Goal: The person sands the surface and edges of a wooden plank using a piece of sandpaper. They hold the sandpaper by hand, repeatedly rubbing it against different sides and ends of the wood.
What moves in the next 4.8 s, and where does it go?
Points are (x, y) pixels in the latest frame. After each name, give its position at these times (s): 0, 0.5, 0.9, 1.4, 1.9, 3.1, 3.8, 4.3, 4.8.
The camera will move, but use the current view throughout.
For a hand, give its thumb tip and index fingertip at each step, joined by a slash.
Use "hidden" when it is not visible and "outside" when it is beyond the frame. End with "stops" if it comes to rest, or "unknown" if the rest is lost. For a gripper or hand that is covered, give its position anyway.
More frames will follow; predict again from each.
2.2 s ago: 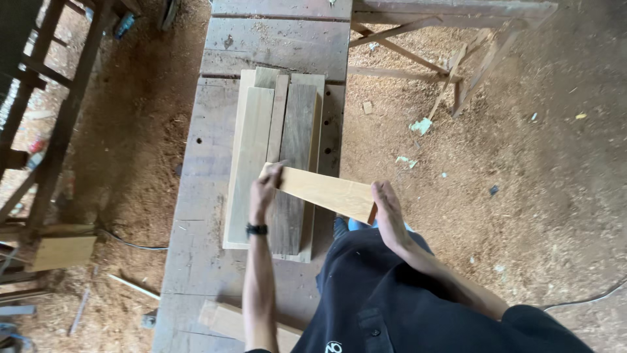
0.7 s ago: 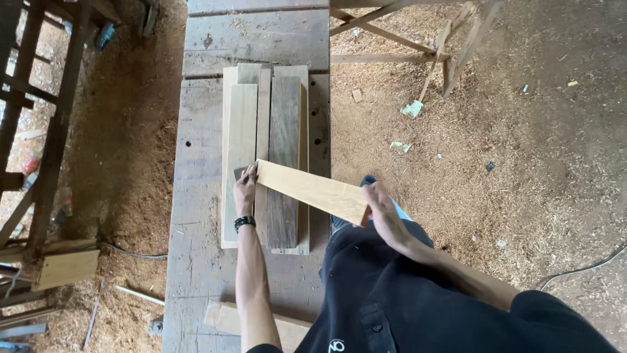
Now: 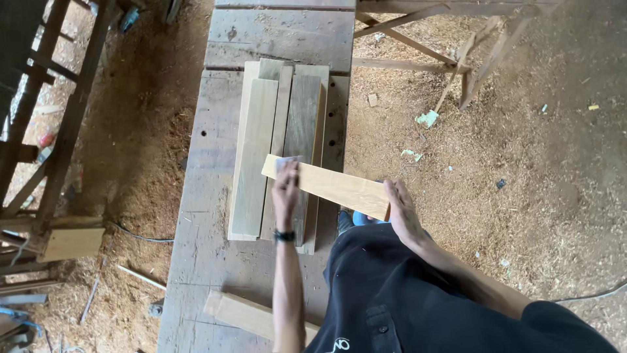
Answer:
light yellow wooden plank: (326, 184) (327, 184) (326, 183) (325, 181) (332, 189) (320, 186) (312, 190) (306, 180) (312, 196)
gray piece of sandpaper: (285, 165) (351, 180) (273, 174) (348, 175) (328, 167) (278, 162) (269, 164) (324, 176) (277, 171)
left hand: (295, 170)/(296, 160) (358, 202)/(360, 185) (279, 179)/(278, 169) (359, 200)/(362, 186) (331, 181)/(334, 170) (282, 166)/(285, 158) (274, 168)/(276, 158) (329, 202)/(334, 186) (277, 177)/(280, 166)
right hand: (389, 182)/(381, 189) (389, 175)/(385, 184) (391, 180)/(378, 189) (395, 178)/(380, 185) (387, 184)/(377, 192) (372, 187)/(373, 195) (371, 194)/(371, 202) (373, 181)/(371, 184) (363, 200)/(363, 199)

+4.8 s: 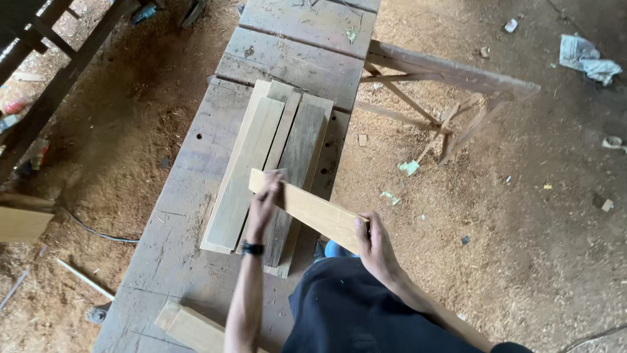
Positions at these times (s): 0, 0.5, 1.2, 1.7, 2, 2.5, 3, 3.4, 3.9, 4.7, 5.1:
light yellow wooden plank: (311, 210) (312, 213) (316, 203) (318, 207) (309, 199) (320, 202) (322, 205) (321, 201) (319, 199) (324, 203) (326, 205)
gray piece of sandpaper: (275, 180) (267, 179) (279, 176) (296, 181) (338, 189) (271, 172) (309, 184) (280, 181) (288, 178) (298, 186) (310, 190)
left hand: (275, 186)/(279, 176) (272, 177)/(275, 168) (283, 181)/(285, 172) (298, 180)/(304, 173) (338, 206)/(345, 194) (272, 172)/(275, 166) (314, 196)/(319, 185) (283, 183)/(288, 176) (292, 187)/(295, 178) (301, 199)/(304, 189) (310, 198)/(314, 189)
right hand: (358, 223)/(357, 223) (364, 226)/(363, 229) (371, 215)/(368, 220) (368, 211)/(366, 219) (373, 212)/(369, 219) (367, 212)/(365, 217) (373, 215)/(369, 219) (370, 211)/(367, 217) (376, 208)/(374, 212) (372, 212)/(370, 217) (369, 213)/(367, 219)

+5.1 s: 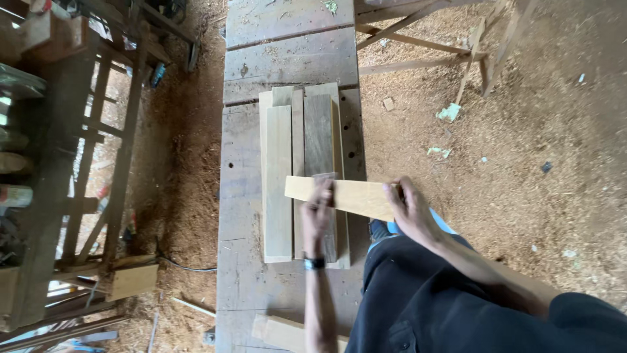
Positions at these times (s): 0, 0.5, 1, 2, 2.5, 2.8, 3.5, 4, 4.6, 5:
light yellow wooden plank: (342, 195) (335, 193) (317, 201) (323, 199) (333, 205) (337, 205) (320, 199) (327, 201) (322, 205) (313, 203)
gray piece of sandpaper: (324, 183) (286, 181) (332, 197) (349, 189) (315, 195) (320, 197) (341, 197) (308, 182) (294, 182) (331, 190)
left hand: (327, 192)/(329, 181) (291, 181)/(293, 175) (338, 219)/(340, 202) (355, 214)/(360, 198) (318, 208)/(321, 194) (330, 214)/(330, 199) (353, 230)/(356, 209) (311, 192)/(317, 179) (299, 192)/(304, 180) (334, 222)/(346, 203)
right hand: (386, 189)/(389, 196) (393, 195)/(392, 198) (365, 204)/(370, 205) (378, 201)/(379, 206) (377, 204)/(377, 207) (388, 200)/(386, 203) (371, 193)/(370, 185) (370, 195)/(362, 172) (368, 204)/(359, 179) (367, 215)/(353, 206)

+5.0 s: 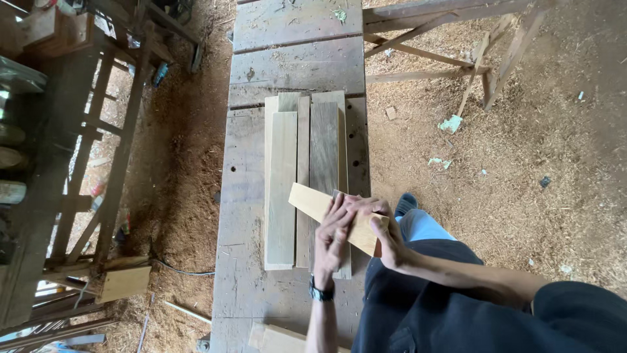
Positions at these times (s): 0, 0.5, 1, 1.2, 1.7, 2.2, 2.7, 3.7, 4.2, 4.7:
light yellow wooden plank: (322, 208) (341, 217) (358, 217) (368, 225) (340, 206) (320, 202) (322, 194) (331, 201) (346, 198) (338, 206)
gray piece of sandpaper: (338, 196) (327, 197) (343, 190) (337, 188) (318, 183) (309, 204) (306, 206) (310, 206) (338, 189) (312, 202)
left hand: (340, 228)/(352, 210) (331, 224)/(336, 200) (339, 212)/(346, 192) (348, 220)/(357, 197) (344, 211)/(343, 179) (308, 208)/(307, 192) (319, 218)/(311, 203) (312, 207)/(311, 211) (348, 207)/(345, 214) (316, 205)/(322, 206)
right hand: (375, 221)/(361, 212) (370, 213)/(369, 218) (374, 207)/(376, 216) (354, 203)/(359, 211) (361, 177)/(358, 181) (342, 169)/(344, 175) (344, 153)/(347, 164) (350, 163)/(352, 170) (364, 160)/(364, 169) (363, 169)/(364, 177)

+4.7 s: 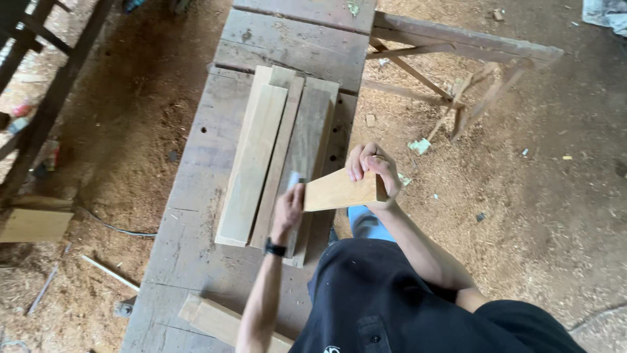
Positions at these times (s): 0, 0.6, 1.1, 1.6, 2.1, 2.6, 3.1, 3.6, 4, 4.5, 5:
light yellow wooden plank: (338, 190) (321, 195) (330, 192) (332, 190) (330, 191) (332, 189) (326, 188) (325, 190) stops
gray piece of sandpaper: (295, 183) (279, 203) (323, 183) (307, 183) (280, 192) (322, 177) (306, 168) (304, 174) (304, 173) (283, 185) (321, 180)
left hand: (299, 187)/(303, 190) (283, 202)/(286, 202) (328, 199)/(326, 210) (309, 195)/(316, 199) (284, 191)/(289, 195) (326, 192)/(322, 205) (308, 176)/(311, 188) (310, 182)/(312, 196) (305, 182)/(310, 196) (286, 187)/(289, 188) (327, 199)/(323, 209)
right hand: (374, 160)/(369, 168) (364, 164)/(362, 172) (368, 159)/(364, 168) (369, 161)/(365, 170) (376, 162)/(371, 169) (364, 162)/(357, 166) (363, 166)/(346, 145) (372, 163)/(365, 125) (358, 168)/(351, 133) (359, 165)/(353, 131) (351, 171)/(340, 138)

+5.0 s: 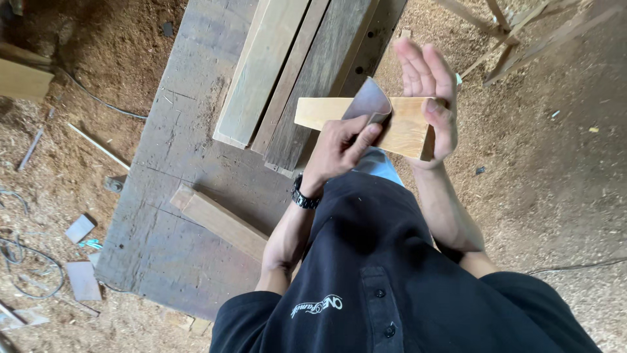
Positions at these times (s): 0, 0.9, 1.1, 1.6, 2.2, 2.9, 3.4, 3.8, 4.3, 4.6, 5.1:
light yellow wooden plank: (377, 126) (375, 128) (392, 133) (396, 136) (382, 126) (378, 122) (381, 122) (378, 127) (383, 127) (377, 126) (369, 122)
gray piece of sandpaper: (368, 103) (401, 124) (351, 102) (335, 109) (296, 101) (349, 88) (357, 88) (318, 93) (373, 94) (313, 93) (355, 86)
left hand: (371, 130)/(360, 140) (402, 153)/(383, 156) (353, 118)/(349, 131) (339, 123)/(337, 134) (305, 101)/(307, 104) (346, 102)/(341, 122) (359, 107)/(357, 126) (320, 91)/(322, 100) (376, 114)/(371, 124) (315, 89)/(315, 105) (360, 106)/(355, 116)
right hand: (427, 104)/(429, 50) (448, 121)/(446, 72) (465, 118)/(465, 69) (447, 120)/(446, 76) (453, 111)/(450, 67) (449, 105)/(444, 62) (437, 110)/(432, 70) (452, 115)/(446, 76) (444, 118)/(434, 80) (448, 119)/(439, 84) (434, 111)/(418, 81)

